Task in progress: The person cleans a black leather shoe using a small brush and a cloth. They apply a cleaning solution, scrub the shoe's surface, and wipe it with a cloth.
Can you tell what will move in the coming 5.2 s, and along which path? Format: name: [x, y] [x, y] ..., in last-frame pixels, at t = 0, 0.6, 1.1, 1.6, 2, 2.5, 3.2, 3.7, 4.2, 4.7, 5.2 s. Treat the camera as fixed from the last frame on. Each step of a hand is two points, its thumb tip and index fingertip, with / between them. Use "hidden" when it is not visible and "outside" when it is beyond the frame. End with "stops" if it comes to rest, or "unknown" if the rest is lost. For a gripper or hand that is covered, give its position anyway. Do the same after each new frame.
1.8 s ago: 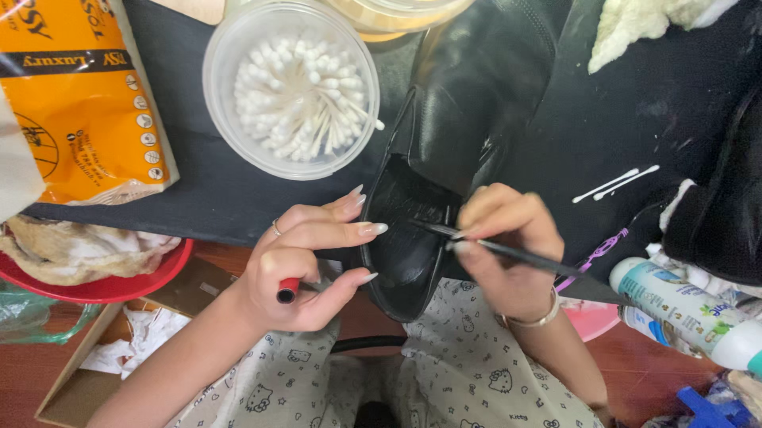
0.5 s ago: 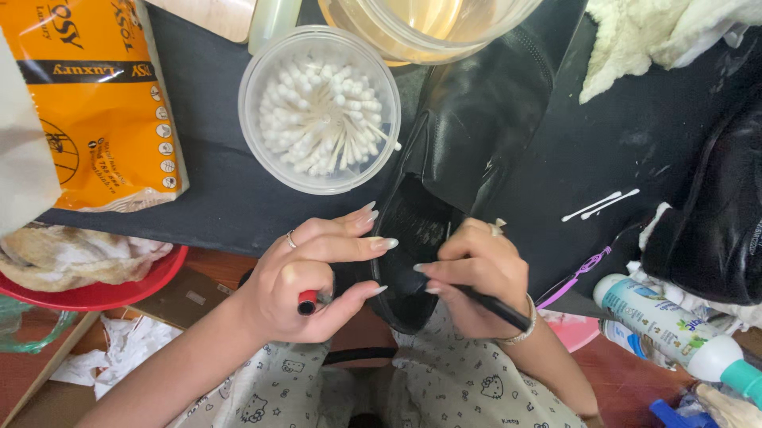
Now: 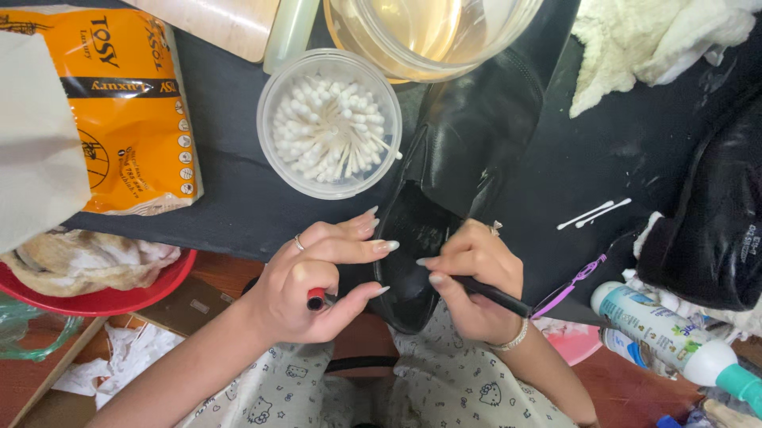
black brush pen: [479, 288] [529, 251] [661, 377] [605, 331] [598, 339] [629, 347] [624, 342] [623, 336] [630, 342] [584, 329] [575, 392]
red pen cap: [316, 298] [303, 303] [671, 363] [585, 316] [594, 315] [630, 320] [619, 311] [621, 305] [632, 308] [556, 306] [532, 351]
white spray bottle with teal trigger: [673, 335] [673, 335] [673, 335] [673, 335] [681, 334] [664, 356] [659, 342] [670, 349] [687, 365] [689, 361] [681, 353]
left hand: [382, 288]/[332, 277] [372, 272]/[330, 290] [685, 405]/[649, 386] [592, 332]/[585, 341] [582, 345]/[590, 338] [613, 341]/[624, 353] [604, 336]/[619, 341] [601, 332]/[618, 338] [610, 336]/[629, 343] [568, 325]/[560, 336] [570, 379]/[545, 370]
right hand: [430, 271]/[432, 266] [546, 256]/[539, 256] [616, 406]/[606, 389] [671, 385]/outside [713, 328]/[734, 307] [635, 348]/[659, 328] [621, 327]/[640, 304] [624, 331]/[640, 304] [629, 336]/[652, 309] [724, 360]/[725, 324] [690, 340]/[741, 349]

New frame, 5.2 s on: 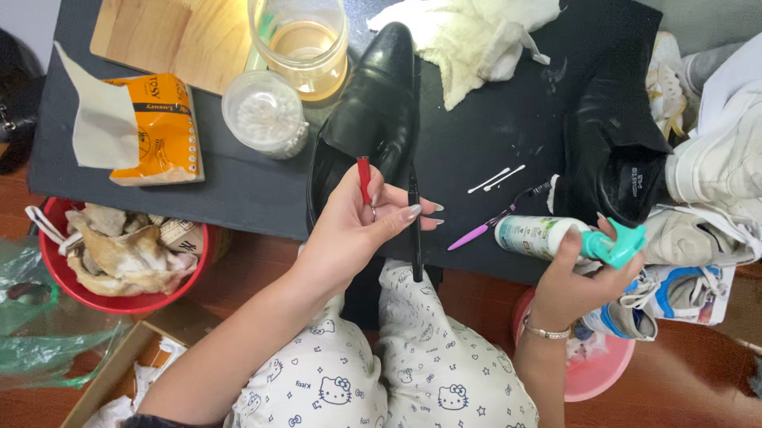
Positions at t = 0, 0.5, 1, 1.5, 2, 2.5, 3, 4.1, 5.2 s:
black brush pen: [414, 220] [440, 258] [507, 231] [387, 154] [297, 150] [299, 160] [308, 121] [309, 117] [311, 136]
red pen cap: [363, 178] [372, 189] [333, 197] [291, 182] [266, 162] [274, 159] [279, 138] [281, 131] [283, 150]
white cleaning cloth: [470, 39] [470, 39] [470, 39] [470, 39] [470, 39] [460, 33] [382, 65] [391, 18] [401, 137]
left hand: [408, 210]/[380, 196] [415, 222]/[379, 210] [374, 235]/[342, 216] [328, 210]/[302, 201] [302, 179]/[284, 179] [313, 170]/[286, 180] [319, 140]/[298, 153] [319, 136]/[299, 148] [320, 154]/[300, 166]
right hand: [573, 234]/[618, 231] [429, 280]/[457, 253] [528, 266]/[505, 256] [370, 197]/[349, 162] [447, 133]/[455, 84] [483, 38]/[487, 32] [390, 116]/[387, 105] [389, 54]/[372, 31] [428, 172]/[411, 163]

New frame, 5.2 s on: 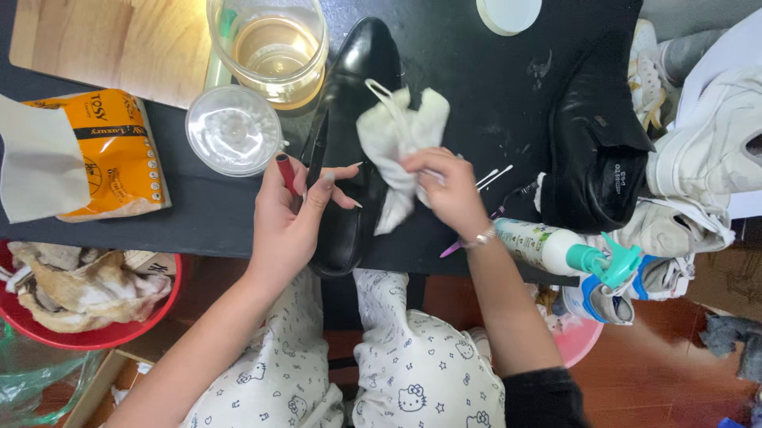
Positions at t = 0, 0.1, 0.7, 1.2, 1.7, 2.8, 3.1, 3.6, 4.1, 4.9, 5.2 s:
black brush pen: [317, 157] [316, 161] [344, 183] [441, 187] [388, 213] [374, 227] [370, 228] [370, 233] [367, 235] [374, 226] [376, 233]
red pen cap: [287, 174] [285, 177] [310, 193] [256, 223] [264, 241] [247, 240] [248, 238] [245, 237] stops
white cleaning cloth: [401, 143] [422, 153] [463, 86] stops
left hand: [327, 177]/[305, 190] [324, 179]/[302, 192] [342, 211]/[312, 217] [302, 238]/[272, 219] [291, 238]/[273, 230] [280, 239]/[254, 236] stops
right hand: [427, 176]/[410, 168] [444, 174]/[437, 159] [388, 210]/[374, 196] [401, 213]/[401, 190] [362, 205]/[369, 206] [340, 227]/[354, 223] [338, 231]/[355, 223] [339, 234]/[358, 228] [338, 239]/[356, 232] [341, 224]/[352, 221] [342, 229]/[357, 227]

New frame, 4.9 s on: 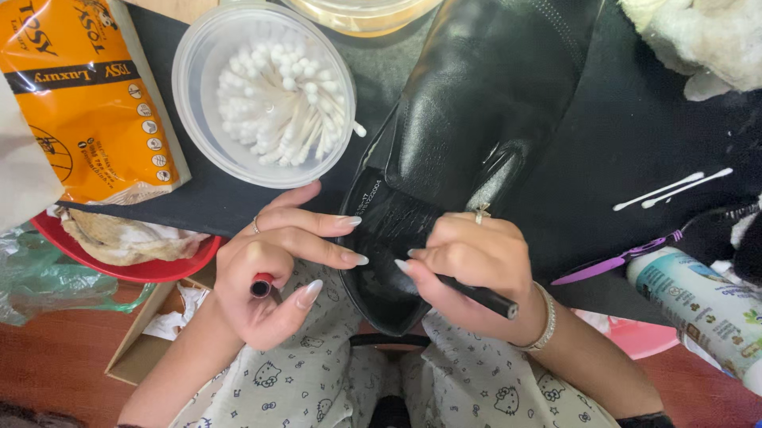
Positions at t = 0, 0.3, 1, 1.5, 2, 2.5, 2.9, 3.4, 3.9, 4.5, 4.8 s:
black brush pen: [458, 285] [460, 294] [468, 311] [482, 292] [458, 305] [460, 306] [470, 302] [488, 276] [490, 307] stops
red pen cap: [262, 285] [260, 284] [273, 290] [271, 293] [278, 310] [275, 306] [275, 308] [280, 312] [282, 312] stops
left hand: [317, 274]/[278, 279] [311, 275]/[276, 278] [319, 280]/[285, 284] [315, 282]/[276, 287] [337, 288]/[273, 294] [336, 290]/[277, 290] [336, 293]/[277, 291] [341, 289]/[278, 291] stops
right hand: [407, 265]/[426, 270] [407, 270]/[431, 277] [413, 283]/[435, 288] [450, 270]/[464, 271] [422, 274]/[435, 280] [421, 280]/[438, 283] [434, 267]/[445, 269] [470, 275]/[482, 254] [434, 256]/[453, 275] [430, 254]/[448, 273] [428, 254]/[445, 275]

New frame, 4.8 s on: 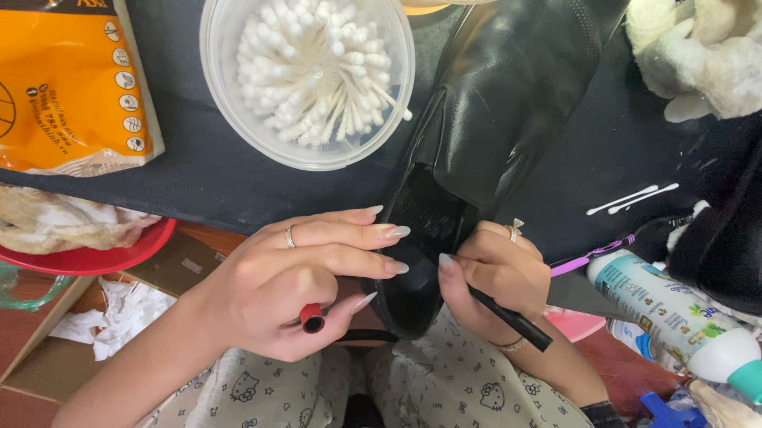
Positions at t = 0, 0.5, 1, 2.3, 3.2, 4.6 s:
black leather loafer: [486, 137] [486, 137] [486, 137] [486, 137] [486, 137] [565, 215]
black brush pen: [498, 309] [500, 302] [504, 306] [522, 285] [604, 311] [660, 406]
red pen cap: [312, 317] [312, 320] [320, 325] [341, 319] [347, 326] [711, 416]
left hand: [368, 295]/[307, 299] [372, 291]/[316, 294] [350, 288]/[310, 290] [370, 298]/[330, 290] [356, 299]/[350, 286] [660, 392]/outside
right hand: [441, 256]/[455, 277] [450, 246]/[466, 258] [454, 250]/[467, 270] [472, 224]/[497, 250] [607, 313]/[610, 293] [627, 389]/[648, 406]

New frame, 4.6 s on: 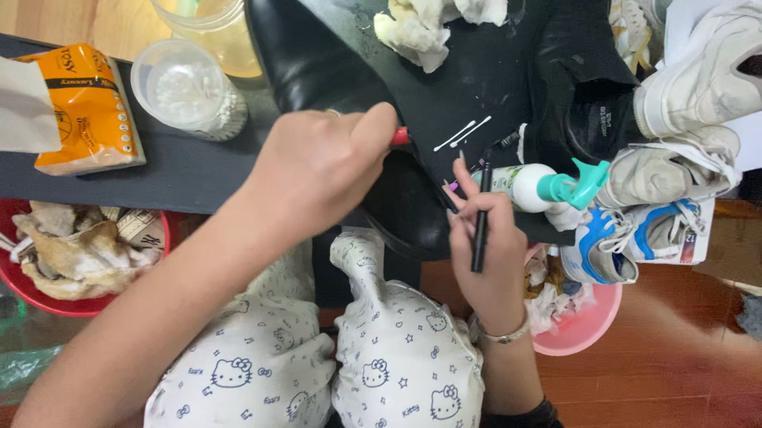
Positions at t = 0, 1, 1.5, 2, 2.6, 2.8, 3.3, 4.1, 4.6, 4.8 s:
black leather loafer: [357, 119] [314, 200] [285, 181] [288, 189] [271, 179] [274, 180] [280, 183] [287, 188] stops
black brush pen: [482, 214] [412, 177] [381, 127] [376, 175] [355, 178] [362, 179] [369, 185] [378, 191] [347, 181] [349, 182]
red pen cap: [400, 137] [295, 165] [221, 149] [237, 154] [254, 152] [282, 157] [288, 157] [299, 112] [285, 109] [288, 117]
left hand: [376, 141]/[364, 142] [306, 200]/[285, 181] [262, 172]/[225, 169] [270, 171]/[238, 166] [265, 162]/[251, 141] [272, 165]/[264, 150] [276, 166]/[271, 149] [292, 136]/[279, 115] [290, 130]/[275, 117] [295, 136]/[277, 124]
right hand: [458, 215]/[470, 215] [413, 187]/[412, 185] [376, 140]/[371, 133] [367, 177]/[374, 158] [344, 172]/[353, 172] [352, 174]/[362, 176] [353, 179]/[361, 178] [362, 181]/[370, 186] [335, 189]/[351, 182] [335, 195]/[346, 179]

